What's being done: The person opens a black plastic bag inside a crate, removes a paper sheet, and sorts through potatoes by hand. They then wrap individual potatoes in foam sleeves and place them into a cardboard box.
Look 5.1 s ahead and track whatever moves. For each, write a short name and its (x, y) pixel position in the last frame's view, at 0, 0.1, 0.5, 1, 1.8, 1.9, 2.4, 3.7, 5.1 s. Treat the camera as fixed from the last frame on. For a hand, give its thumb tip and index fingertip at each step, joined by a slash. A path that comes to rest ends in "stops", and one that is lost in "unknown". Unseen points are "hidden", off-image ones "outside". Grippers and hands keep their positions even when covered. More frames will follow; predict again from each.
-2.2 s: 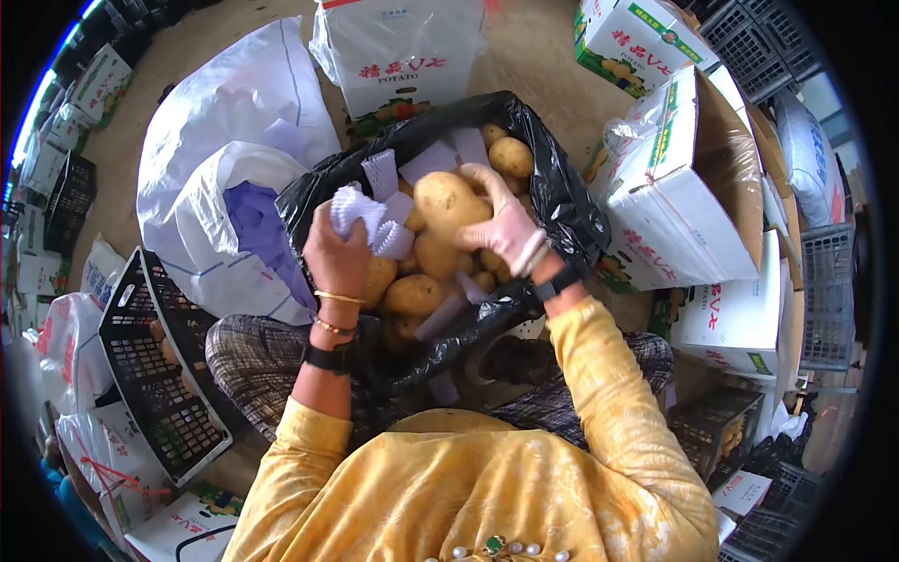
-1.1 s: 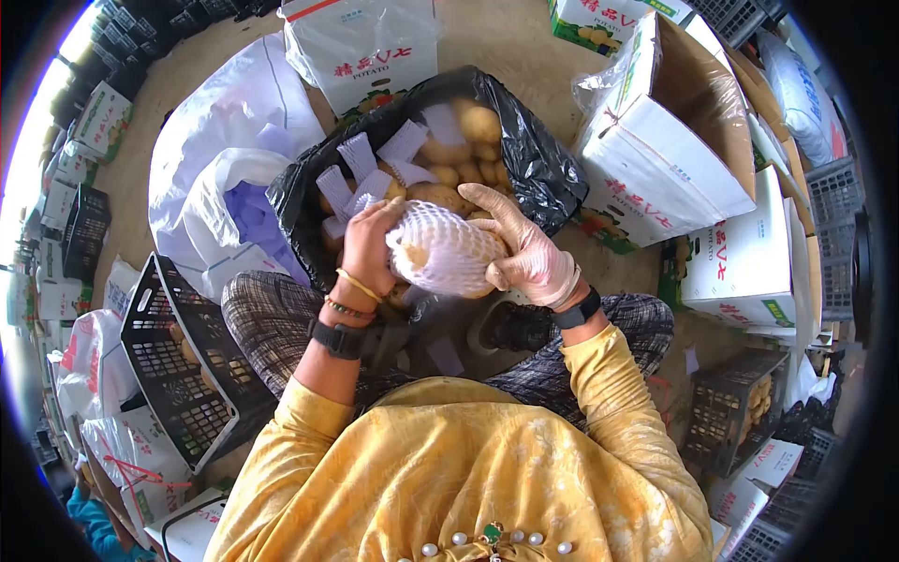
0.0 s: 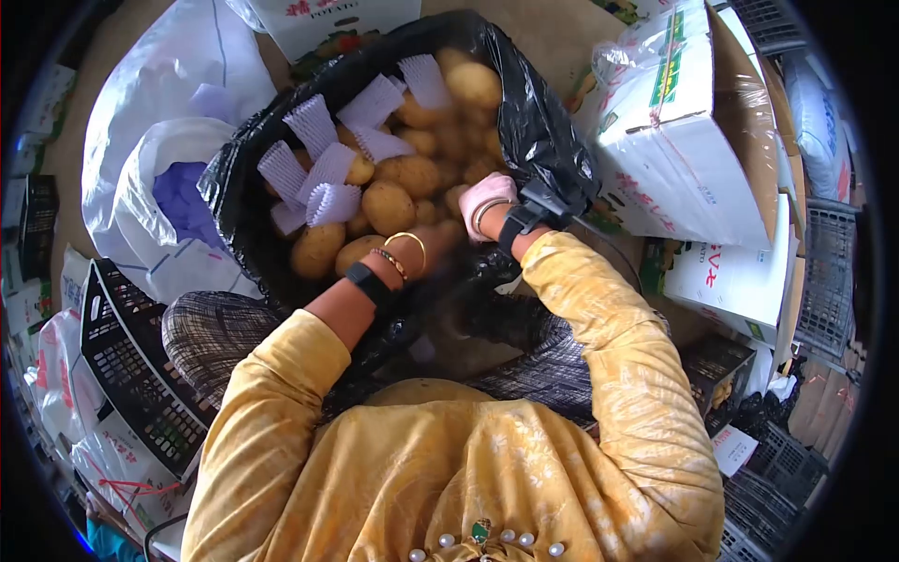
large yellow potato: (461, 202) (460, 203) (475, 201) (474, 317) (439, 280) (429, 276) (792, 143) hidden hidden
lavender foam net sleeve: (333, 204) (333, 204) (383, 162) (385, 225) (417, 251) (424, 249) (794, 144) hidden hidden
large potato with dark blemish: hidden hidden hidden hidden hidden hidden (388, 218) (424, 228) (601, 130)
lavender foam net sleeve: (312, 126) (312, 126) (312, 126) (312, 126) (312, 126) (312, 126) (312, 126) (333, 234) (611, 166)
left hand: (442, 262)/(451, 250) (439, 256)/(435, 245) (373, 205)/(372, 179) (365, 269)/(382, 252) (380, 255)/(382, 235) (369, 234)/(378, 226) (358, 177)/(356, 165) (298, 228)/(339, 204) (514, 211)/(517, 201)
right hand: (481, 225)/(486, 205) (476, 228)/(488, 209) (526, 233)/(509, 134) (484, 366)/(496, 243) (498, 302)/(458, 229) (493, 305)/(450, 234) (764, 141)/(732, 105) (432, 349)/(459, 208) (699, 175)/(651, 134)

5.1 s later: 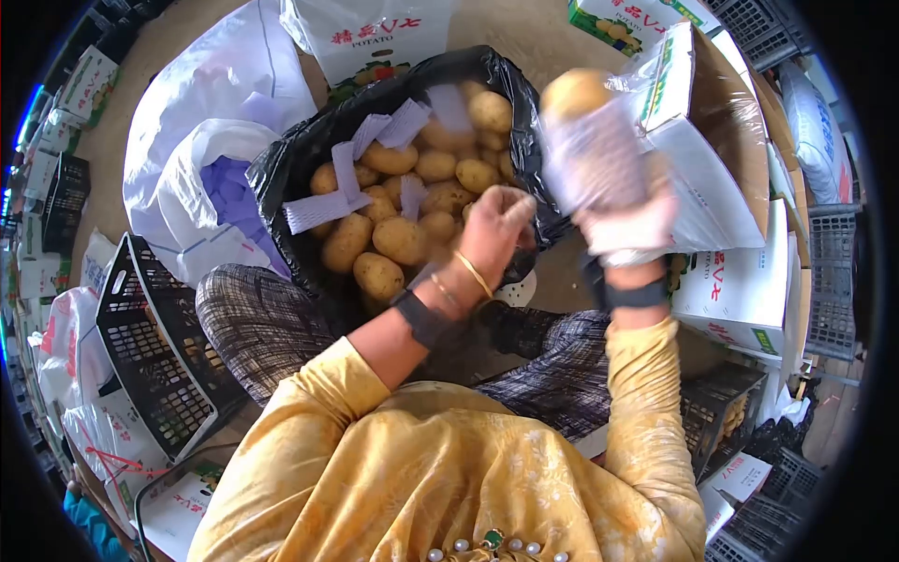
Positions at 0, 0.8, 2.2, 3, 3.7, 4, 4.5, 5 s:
large yellow potato: hidden (461, 178) (465, 208) (749, 99) hidden hidden hidden hidden
lavender foam net sleeve: (410, 197) hidden (440, 208) (743, 105) hidden hidden hidden hidden
large yellow potato: hidden hidden hidden hidden (427, 221) (468, 126) (551, 199) (477, 228)
lavender foam net sleeve: (344, 170) (344, 170) (344, 170) (344, 170) (349, 172) (350, 170) (360, 156) (408, 206)
left hand: (517, 199)/(520, 195) (421, 185)/(412, 179) (440, 236)/(440, 222) (434, 210)/(436, 206) (348, 165)/(328, 148) (342, 169)/(332, 161) (358, 160)/(349, 152) (400, 208)/(415, 193)
right hand: (665, 153)/(627, 131) (451, 162)/(464, 155) (437, 254)/(479, 180) (760, 157)/(722, 107) (407, 209)/(421, 201) (529, 110)/(481, 100) (603, 212)/(552, 173) (505, 266)/(494, 186)

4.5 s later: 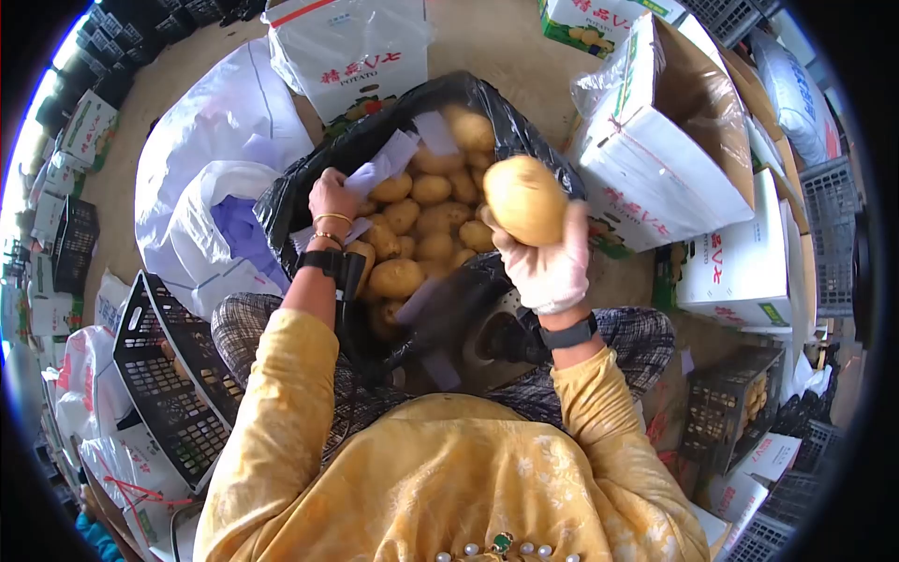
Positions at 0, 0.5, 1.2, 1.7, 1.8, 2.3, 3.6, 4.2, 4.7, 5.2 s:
large yellow potato: (525, 200) (459, 232) (443, 259) (707, 74) (722, 81) hidden hidden hidden hidden hidden
lavender foam net sleeve: (357, 185) (400, 223) (443, 259) (703, 72) (718, 80) hidden hidden hidden hidden hidden
large yellow potato: hidden hidden hidden hidden hidden hidden (434, 218) (419, 289) (712, 69) hidden
lavender foam net sleeve: (302, 239) (302, 239) (302, 239) (302, 239) (354, 222) (345, 210) (363, 227) (413, 291) (714, 69) hidden
lavender foam net sleeve: hidden hidden hidden hidden hidden hidden hidden hidden (365, 234) (368, 215)
left hand: (355, 189)/(347, 183) (392, 224)/(405, 211) (400, 215)/(419, 217) (386, 216)/(380, 203) (343, 222)/(340, 211) (330, 224)/(322, 207) (373, 249)/(371, 229) (368, 237)/(391, 228) (339, 224)/(342, 223) (370, 232)/(374, 224)
right hand: (573, 203)/(524, 177) (485, 261)/(472, 195) (499, 268)/(463, 208) (735, 104)/(699, 78) (720, 83)/(693, 67) (423, 244)/(419, 240) (417, 269)/(437, 187) (461, 324)/(431, 233) (718, 98)/(695, 86) (451, 157)/(448, 141)

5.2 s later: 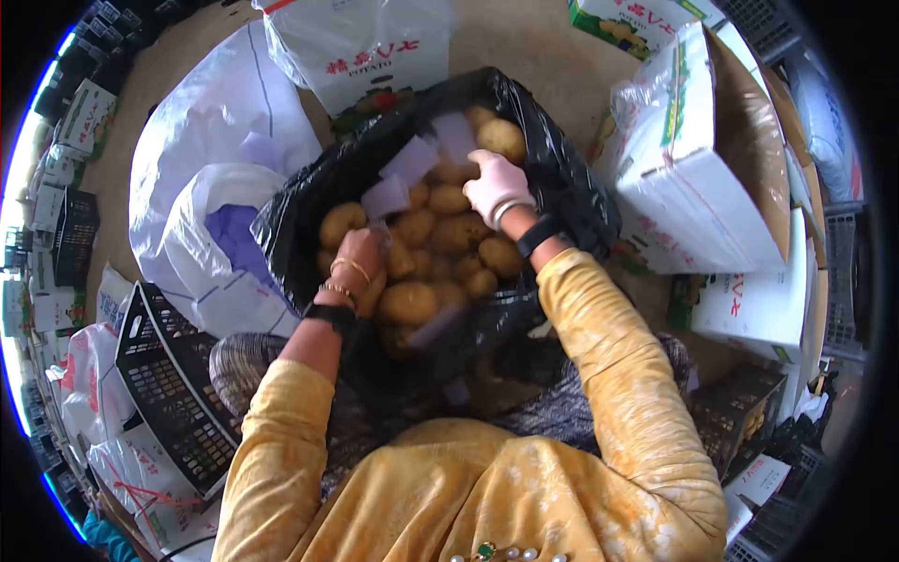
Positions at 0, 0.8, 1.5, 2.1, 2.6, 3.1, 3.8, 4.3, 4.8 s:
large yellow potato: (500, 139) (473, 192) (498, 345) (470, 264) (463, 316) (772, 135) hidden hidden hidden
lavender foam net sleeve: (379, 232) (355, 219) (402, 344) (467, 303) (470, 325) (778, 153) hidden hidden hidden
large yellow potato: (409, 302) (409, 302) (409, 302) (409, 302) (409, 302) (409, 302) (456, 290) (534, 270) (598, 370)
lavender foam net sleeve: hidden hidden hidden hidden (409, 217) (409, 217) (409, 217) (469, 296) (560, 435)
left hand: (382, 253)/(385, 242) (350, 212)/(341, 210) (367, 346)/(408, 321) (450, 352)/(458, 339) (429, 269)/(440, 275) (363, 260)/(367, 255) (393, 218)/(384, 199) (441, 267)/(432, 272) (524, 392)/(536, 359)
right hand: (476, 176)/(473, 155) (467, 188)/(487, 161) (545, 441)/(538, 306) (458, 341)/(499, 258) (520, 368)/(494, 273) (802, 201)/(787, 159) (414, 316)/(408, 281) (535, 319)/(558, 234) (595, 417)/(633, 322)

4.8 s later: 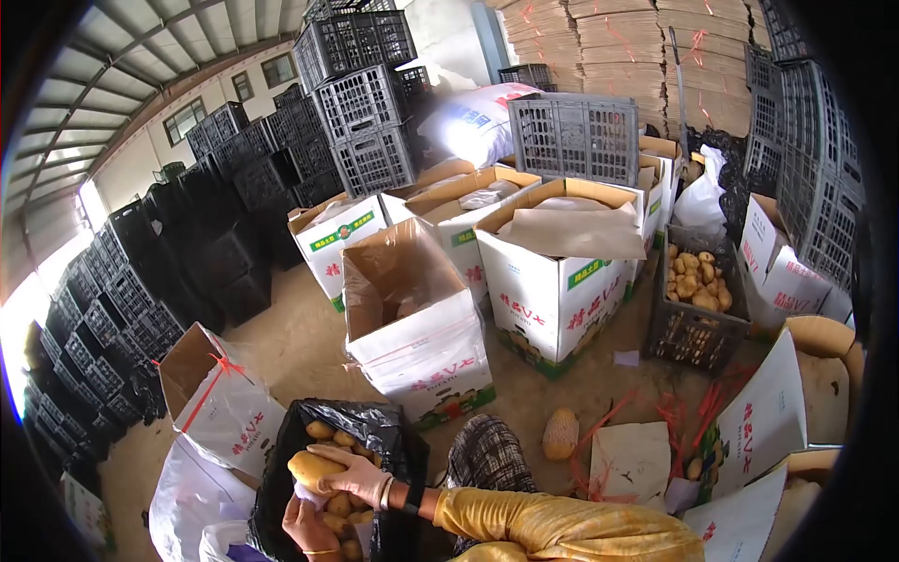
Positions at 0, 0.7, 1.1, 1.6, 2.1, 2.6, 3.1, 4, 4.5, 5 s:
large yellow potato: (317, 471) (323, 503) (339, 506) hidden hidden hidden hidden hidden hidden hidden
lavender foam net sleeve: (312, 496) (309, 512) (339, 506) hidden hidden hidden hidden hidden hidden hidden
large yellow potato: (323, 456) (323, 456) (323, 456) (323, 456) (308, 439) (284, 411) (308, 441) (298, 480) (303, 493) (316, 495)
lavender foam net sleeve: (298, 475) (298, 475) (298, 475) (298, 469) (326, 495) (324, 515) (260, 451) (279, 499) (294, 503) (308, 500)
left hand: (307, 496)/(309, 486) (289, 509)/(294, 503) (346, 501)/(350, 496) (300, 474)/(288, 470) (321, 500)/(310, 489) (309, 502)/(308, 507) (255, 442)/(274, 425) (269, 498)/(277, 489) (292, 514)/(289, 509) (317, 509)/(301, 496)
right hand: (320, 483)/(310, 448) (329, 511)/(318, 487) (329, 503)/(309, 482) (299, 382)/(300, 377) (318, 454)/(320, 450) (287, 388)/(286, 380) (317, 463)/(312, 400) (305, 503)/(291, 457) (304, 517)/(292, 477) (313, 518)/(307, 478)

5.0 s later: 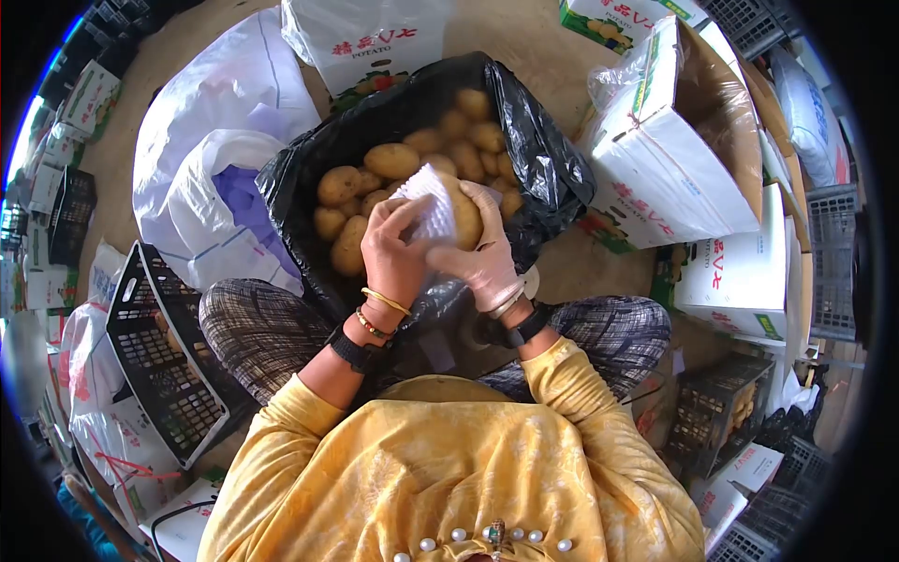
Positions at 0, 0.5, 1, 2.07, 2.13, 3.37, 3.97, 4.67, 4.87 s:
large yellow potato: (449, 214) (463, 239) (502, 206) hidden hidden hidden hidden hidden hidden
lavender foam net sleeve: (426, 205) (463, 245) (508, 224) hidden hidden hidden hidden hidden hidden
large yellow potato: hidden hidden hidden hidden hidden (462, 213) (465, 233) (742, 92) (704, 107)
lavender foam net sleeve: hidden hidden hidden (298, 179) (304, 179) (387, 210) (437, 233) (740, 82) (704, 100)
left hand: (433, 235)/(428, 200) (406, 174)/(423, 178) (472, 217)/(488, 211) (289, 184)/(290, 183) (292, 179)/(293, 177) (389, 206)/(392, 197) (387, 193)/(399, 196) (482, 205)/(484, 201) (437, 209)/(437, 203)
right hand: (431, 260)/(467, 185) (524, 252)/(489, 189) (577, 201)/(541, 182) (384, 211)/(384, 209) (387, 214)/(388, 213) (483, 240)/(493, 172) (494, 233)/(493, 188) (753, 121)/(708, 86) (578, 85)/(565, 83)

